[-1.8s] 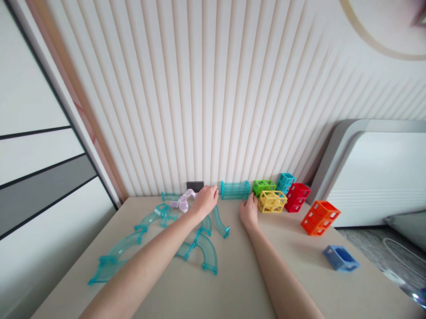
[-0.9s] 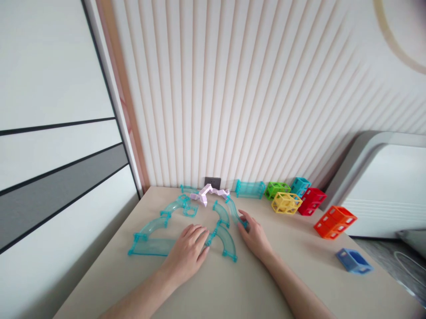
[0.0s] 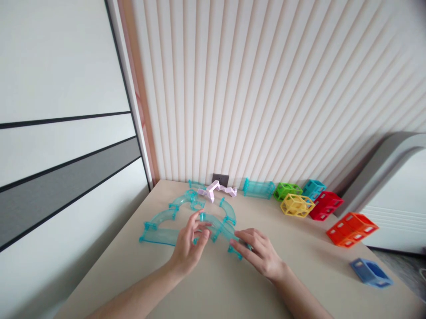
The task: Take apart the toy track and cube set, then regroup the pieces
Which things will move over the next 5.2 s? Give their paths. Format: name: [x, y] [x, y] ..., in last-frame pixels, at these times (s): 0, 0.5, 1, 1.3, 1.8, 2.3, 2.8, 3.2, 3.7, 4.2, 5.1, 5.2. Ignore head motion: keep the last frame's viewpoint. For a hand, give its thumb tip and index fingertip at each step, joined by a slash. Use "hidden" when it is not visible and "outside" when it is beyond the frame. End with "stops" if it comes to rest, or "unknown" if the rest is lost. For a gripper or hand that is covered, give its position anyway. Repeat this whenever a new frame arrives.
translucent teal S-shaped track half: [220, 227] [222, 229] [225, 229] [223, 230] [212, 252] [202, 253] [198, 252] [198, 253] [198, 250] [199, 246] [204, 240] [205, 238]
translucent teal S-shaped track half: [164, 237] [164, 237] [166, 240] [169, 239] [169, 232] [168, 228] [171, 232] [170, 232] [170, 234] [167, 230] [159, 219] [156, 220]
left hand: [206, 228]/[204, 211] [201, 237]/[208, 219] [166, 241]/[177, 228] [169, 241]/[180, 230] [170, 237]/[178, 226] [169, 233]/[176, 224] [170, 236]/[174, 232] [172, 237]/[174, 229] [167, 233]/[169, 229] [162, 230]/[165, 227] [158, 222]/[158, 221] [157, 218]/[155, 217]
right hand: [243, 249]/[230, 243] [237, 240]/[228, 231] [238, 238]/[230, 231] [236, 239]/[229, 233] [229, 257]/[223, 255] [218, 263]/[216, 261] [214, 257]/[213, 256] [215, 257]/[212, 256] [214, 255]/[212, 254] [214, 253]/[213, 253] [218, 246]/[212, 246] [220, 244]/[213, 244]

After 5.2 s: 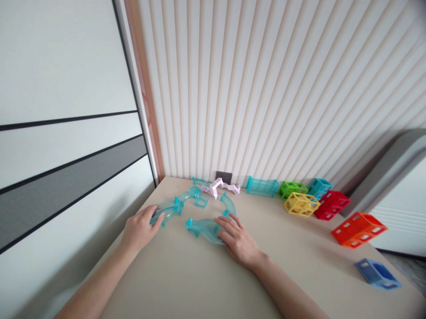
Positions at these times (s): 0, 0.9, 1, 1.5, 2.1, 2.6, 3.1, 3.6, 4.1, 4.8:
translucent teal S-shaped track half: [208, 232] [223, 207] [227, 207] [231, 222] [221, 224] [219, 219] [219, 216] [219, 216] [225, 215] [232, 214]
translucent teal S-shaped track half: [162, 213] [184, 204] [193, 209] [211, 223] [210, 225] [213, 218] [215, 216] [215, 215] [223, 219] [231, 216]
left hand: [162, 212]/[160, 211] [190, 197]/[192, 199] [194, 203]/[200, 202] [215, 221]/[217, 215] [215, 223]/[220, 219] [215, 221]/[219, 216] [215, 219]/[218, 214] [217, 219]/[219, 215] [208, 216]/[206, 201] [211, 217]/[212, 209]
right hand: [222, 238]/[216, 238] [227, 222]/[227, 232] [230, 218]/[228, 227] [241, 228]/[232, 245] [228, 234]/[226, 250] [227, 235]/[222, 233] [229, 236]/[219, 225] [225, 238]/[222, 220] [246, 220]/[243, 206] [253, 215]/[247, 219]

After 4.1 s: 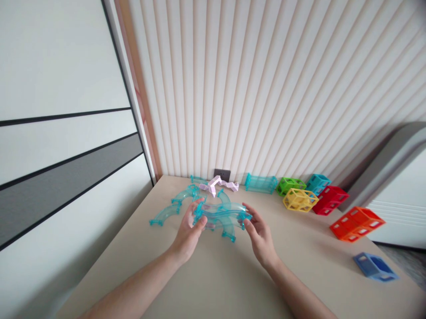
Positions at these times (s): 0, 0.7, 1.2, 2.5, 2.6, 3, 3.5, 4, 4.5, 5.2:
translucent teal S-shaped track half: [223, 214] [230, 212] [231, 212] [231, 212] [231, 211] stops
translucent teal S-shaped track half: [222, 217] [230, 214] [230, 214] [230, 217] [230, 214] [229, 211] stops
left hand: [206, 215]/[203, 200] [209, 216]/[210, 207] [207, 213]/[210, 207] [206, 210]/[206, 210] [206, 210]/[206, 210] [207, 211]/[207, 204] [209, 212]/[209, 205] [208, 212]/[209, 204] [206, 210]/[206, 202] [206, 211]/[204, 201]
right hand: [244, 217]/[241, 204] [252, 212]/[245, 216] [254, 211]/[246, 214] [254, 209]/[245, 211] [256, 208]/[249, 210] [254, 208]/[250, 210] [255, 209]/[247, 208] [254, 208]/[248, 211] [249, 210]/[242, 210] [251, 211]/[243, 206]

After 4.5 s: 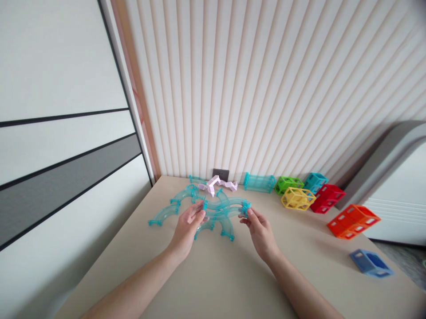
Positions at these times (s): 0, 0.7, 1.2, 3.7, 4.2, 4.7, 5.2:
translucent teal S-shaped track half: [226, 208] [228, 208] [229, 206] [261, 197] stops
translucent teal S-shaped track half: [226, 211] [227, 210] [228, 209] [260, 199] stops
right hand: [247, 209]/[240, 210] [249, 210]/[241, 205] [247, 212]/[246, 195] [273, 205]/[275, 193] [271, 204]/[272, 192] [233, 231]/[226, 226] [227, 239]/[224, 232]

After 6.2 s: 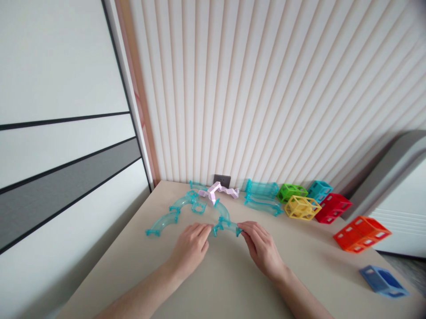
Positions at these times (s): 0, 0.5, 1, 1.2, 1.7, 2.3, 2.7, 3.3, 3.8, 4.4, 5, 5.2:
translucent teal curved track half: [229, 227] [237, 234] [232, 237] [230, 234] [226, 232] [233, 233] [246, 224] [246, 224] [240, 226] [236, 243] [237, 241] [233, 245]
translucent teal curved track half: [206, 229] [209, 237] [213, 236] [210, 236] [206, 234] [208, 245] [203, 241] [206, 234] [209, 234] [208, 242] [214, 229] [216, 238]
translucent teal curved track half: [224, 212] [220, 226] [223, 248] stops
left hand: [201, 236]/[215, 229] [211, 235]/[215, 235] [213, 231]/[218, 231] [212, 228]/[220, 226] [209, 227]/[220, 224] [215, 234]/[218, 238] [203, 230]/[213, 234] [205, 230]/[216, 228] [205, 224]/[217, 223] [210, 224]/[218, 231] [213, 230]/[215, 220] [216, 234]/[220, 239]
right hand: [243, 233]/[235, 227] [252, 225]/[245, 220] [245, 223]/[240, 218] [240, 225]/[235, 221] [230, 244]/[233, 217] [241, 241]/[226, 241] [255, 230]/[234, 236] [253, 229]/[234, 233] [248, 224]/[229, 233] [237, 232]/[226, 233] [241, 230]/[233, 233] [238, 237]/[229, 240]

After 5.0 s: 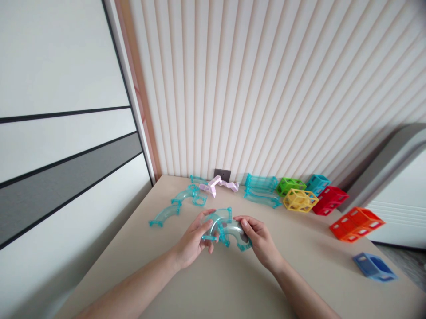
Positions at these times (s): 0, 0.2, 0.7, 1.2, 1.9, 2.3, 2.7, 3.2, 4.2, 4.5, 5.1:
translucent teal curved track half: [236, 231] [233, 235] [231, 239] [229, 233] [221, 219] [223, 221] [223, 220] [224, 221] [225, 217] [223, 216] [227, 213]
translucent teal curved track half: [214, 220] [217, 228] [216, 231] [219, 228] [218, 216] [222, 217] [222, 217] [223, 217] [225, 214] [223, 212] [227, 209]
left hand: [214, 220]/[216, 211] [217, 223]/[221, 228] [215, 217]/[220, 233] [226, 242]/[224, 227] [220, 230]/[216, 214] [220, 236]/[217, 228] [212, 225]/[216, 228] [213, 222]/[216, 219] [216, 226]/[212, 210] [215, 223]/[211, 208] [209, 217]/[213, 208]
right hand: [240, 219]/[233, 223] [237, 226]/[229, 229] [233, 231]/[225, 233] [234, 224]/[229, 226] [234, 227]/[235, 211] [236, 227]/[237, 210] [234, 229]/[235, 210] [234, 227]/[239, 207] [234, 227]/[246, 203] [234, 224]/[241, 205] [239, 219]/[244, 204]

